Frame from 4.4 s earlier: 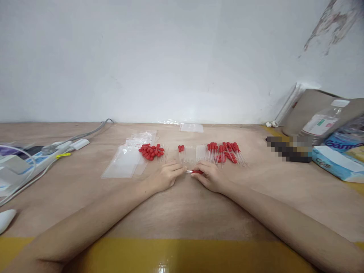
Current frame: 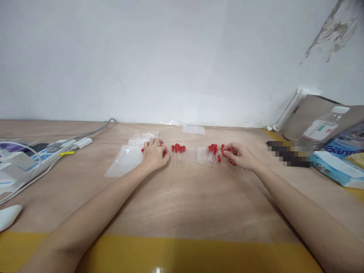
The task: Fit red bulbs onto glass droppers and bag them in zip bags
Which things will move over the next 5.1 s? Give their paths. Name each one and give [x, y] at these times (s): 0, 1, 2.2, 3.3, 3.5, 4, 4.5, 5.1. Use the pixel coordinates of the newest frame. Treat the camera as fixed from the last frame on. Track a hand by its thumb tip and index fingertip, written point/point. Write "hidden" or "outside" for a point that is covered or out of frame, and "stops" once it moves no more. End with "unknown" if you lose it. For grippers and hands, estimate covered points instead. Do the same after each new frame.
red rubber bulb: [226, 153] [222, 151] [195, 165] [195, 169] [200, 166] [198, 170] [205, 147] [182, 149]
glass dropper tube: hidden hidden [184, 165] [186, 168] [188, 166] [187, 168] [190, 151] [184, 158]
left hand: [167, 153]/[165, 154] [169, 149]/[164, 147] [183, 165]/[184, 165] [187, 170]/[191, 168] [183, 167]/[184, 167] [184, 169]/[184, 170] [172, 154]/[174, 149] [164, 146]/[165, 148]
right hand: [223, 152]/[223, 152] [223, 151]/[225, 151] [196, 167]/[190, 164] [192, 171]/[189, 171] [196, 167]/[195, 169] [194, 172]/[193, 173] [196, 146]/[198, 141] [178, 145]/[183, 139]

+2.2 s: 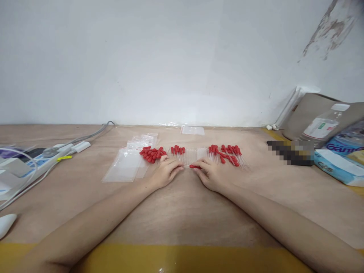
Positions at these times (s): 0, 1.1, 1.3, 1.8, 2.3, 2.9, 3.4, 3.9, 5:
red rubber bulb: [195, 167] [196, 171] [200, 168] [198, 172] [205, 148] [181, 150] hidden hidden hidden
glass dropper tube: [184, 167] [186, 170] [188, 169] [187, 171] [190, 152] [184, 159] hidden hidden hidden
red rubber bulb: hidden hidden hidden hidden hidden hidden [222, 153] [222, 155] [197, 171]
glass dropper tube: hidden hidden hidden hidden hidden hidden hidden [175, 164] [187, 171]
left hand: [183, 167]/[184, 168] [187, 172]/[191, 170] [183, 169]/[184, 169] [184, 171]/[184, 173] [172, 156]/[174, 152] [163, 148]/[165, 150] [173, 148]/[167, 147] [176, 164]/[176, 164] [185, 173]/[187, 172]
right hand: [196, 169]/[190, 167] [192, 173]/[189, 173] [196, 169]/[195, 171] [194, 174]/[194, 175] [196, 148]/[198, 142] [177, 147]/[183, 140] [219, 146]/[221, 148] [221, 158]/[227, 165] [194, 173]/[191, 172]

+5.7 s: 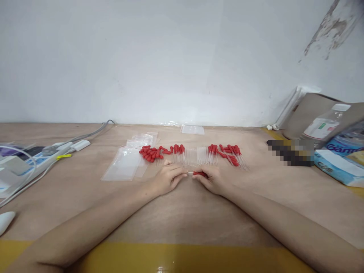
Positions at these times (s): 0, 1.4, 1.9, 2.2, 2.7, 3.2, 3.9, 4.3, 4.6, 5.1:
red rubber bulb: [198, 174] [198, 174] [196, 173] [213, 148] [213, 144] stops
glass dropper tube: [188, 174] [188, 174] [186, 173] [204, 161] [210, 155] hidden hidden hidden hidden hidden
red rubber bulb: hidden hidden hidden hidden hidden hidden [224, 151] [222, 152] [224, 147] [201, 166]
glass dropper tube: hidden hidden hidden hidden hidden hidden hidden [172, 150] [188, 162] [190, 165]
clear zip bags: [123, 164] [123, 164] [123, 164] [123, 164] [121, 161] [117, 159] stops
left hand: [185, 175]/[188, 174] [187, 173]/[186, 176] [189, 173]/[189, 175] [167, 152]/[167, 149] [164, 160]/[162, 156] [157, 156]/[156, 158] [162, 152]/[156, 159] [171, 153]/[168, 155] [183, 165]/[185, 163] [184, 167]/[187, 165]
right hand: [195, 177]/[193, 176] [195, 176]/[194, 176] [192, 176]/[187, 174] [212, 142]/[213, 144] [207, 143]/[212, 143] [224, 151]/[226, 154] [229, 153]/[231, 156] [221, 154]/[221, 155] [223, 148]/[224, 149] [200, 168]/[196, 166]

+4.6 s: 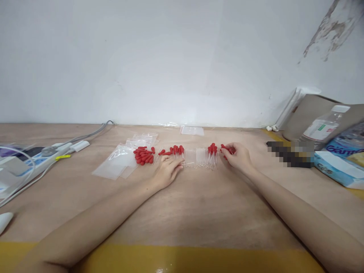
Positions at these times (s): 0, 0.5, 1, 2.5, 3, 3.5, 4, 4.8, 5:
red rubber bulb: [224, 148] [200, 167] [201, 171] [199, 174] [228, 141] [221, 146] hidden hidden hidden
glass dropper tube: [187, 163] [189, 166] [190, 170] [189, 174] [214, 149] [213, 154] hidden hidden hidden
red rubber bulb: hidden hidden hidden hidden hidden hidden [229, 158] [204, 167] [201, 171]
glass dropper tube: hidden hidden hidden hidden hidden hidden [162, 150] [185, 171] [188, 172]
left hand: [182, 166]/[185, 164] [183, 168]/[186, 166] [185, 171]/[190, 170] [189, 175]/[189, 177] [165, 156]/[161, 155] [161, 156]/[156, 158] [158, 154]/[154, 156] [182, 177]/[177, 172] [185, 173]/[180, 174]
right hand: [222, 149]/[224, 150] [200, 169]/[196, 167] [199, 173]/[195, 172] [195, 177]/[193, 177] [226, 136]/[223, 137] [219, 145]/[221, 143] [230, 163]/[233, 164] [205, 166]/[204, 164] [199, 174]/[197, 173]

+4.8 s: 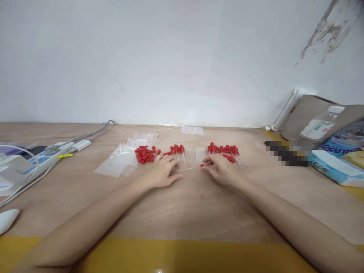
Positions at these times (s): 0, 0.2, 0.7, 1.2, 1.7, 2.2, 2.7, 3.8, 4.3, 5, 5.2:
red rubber bulb: [204, 165] [200, 170] [201, 171] [201, 175] [200, 177] [198, 176] [197, 140] [181, 147] stops
glass dropper tube: [185, 170] [188, 170] [189, 171] [191, 175] [191, 177] [190, 176] [195, 155] [183, 158] [183, 158] [183, 158] hidden
red rubber bulb: [230, 159] [230, 159] [230, 159] [230, 159] [230, 159] [230, 159] hidden [228, 157] [230, 147] [198, 170] [198, 170]
left hand: [183, 175]/[178, 171] [185, 172]/[181, 172] [186, 171]/[183, 173] [187, 175]/[189, 175] [189, 177]/[191, 177] [190, 177]/[191, 177] [159, 150]/[157, 150] [158, 150]/[152, 152] [172, 174]/[173, 175] [183, 170]/[182, 172] [184, 171]/[187, 171]
right hand: [205, 165]/[204, 163] [198, 172]/[197, 172] [199, 173]/[197, 173] [198, 176]/[196, 177] [197, 179]/[197, 179] [194, 178]/[192, 177] [193, 135]/[194, 137] [232, 159]/[233, 160] [230, 150]/[230, 152] [198, 172]/[195, 171] [198, 172]/[193, 170]

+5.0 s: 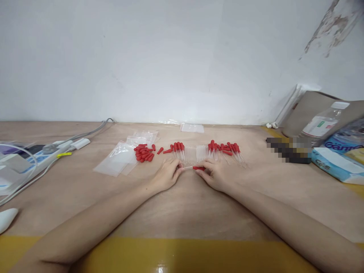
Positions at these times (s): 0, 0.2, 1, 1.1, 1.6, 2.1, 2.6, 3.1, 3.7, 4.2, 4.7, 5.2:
red rubber bulb: [198, 168] [198, 168] [197, 172] [197, 172] [176, 142] [170, 138] [168, 147] stops
glass dropper tube: [187, 168] [188, 168] [188, 173] [188, 172] [167, 148] [165, 147] hidden hidden hidden hidden hidden hidden
red rubber bulb: hidden hidden hidden hidden hidden [226, 151] [229, 152] [225, 151] [220, 155] [216, 157] [198, 167] [198, 170]
glass dropper tube: hidden hidden hidden hidden hidden hidden hidden hidden hidden [190, 151] [186, 165] [188, 169]
left hand: [183, 168]/[182, 170] [184, 169]/[187, 169] [186, 173]/[190, 172] [187, 172]/[190, 172] [170, 148]/[171, 149] [166, 145]/[168, 146] [167, 150]/[166, 151] [170, 148]/[169, 150] [190, 151]/[187, 148] [191, 144]/[188, 146] [181, 167]/[183, 166] [185, 171]/[187, 169]
right hand: [198, 170]/[195, 169] [198, 171]/[193, 168] [195, 175]/[193, 175] [194, 174]/[193, 175] [203, 165]/[201, 158] [224, 152]/[221, 149] [227, 152]/[228, 153] [226, 152]/[228, 151] [220, 155]/[221, 153] [215, 158]/[214, 156] [198, 169]/[193, 167] [196, 171]/[193, 170]

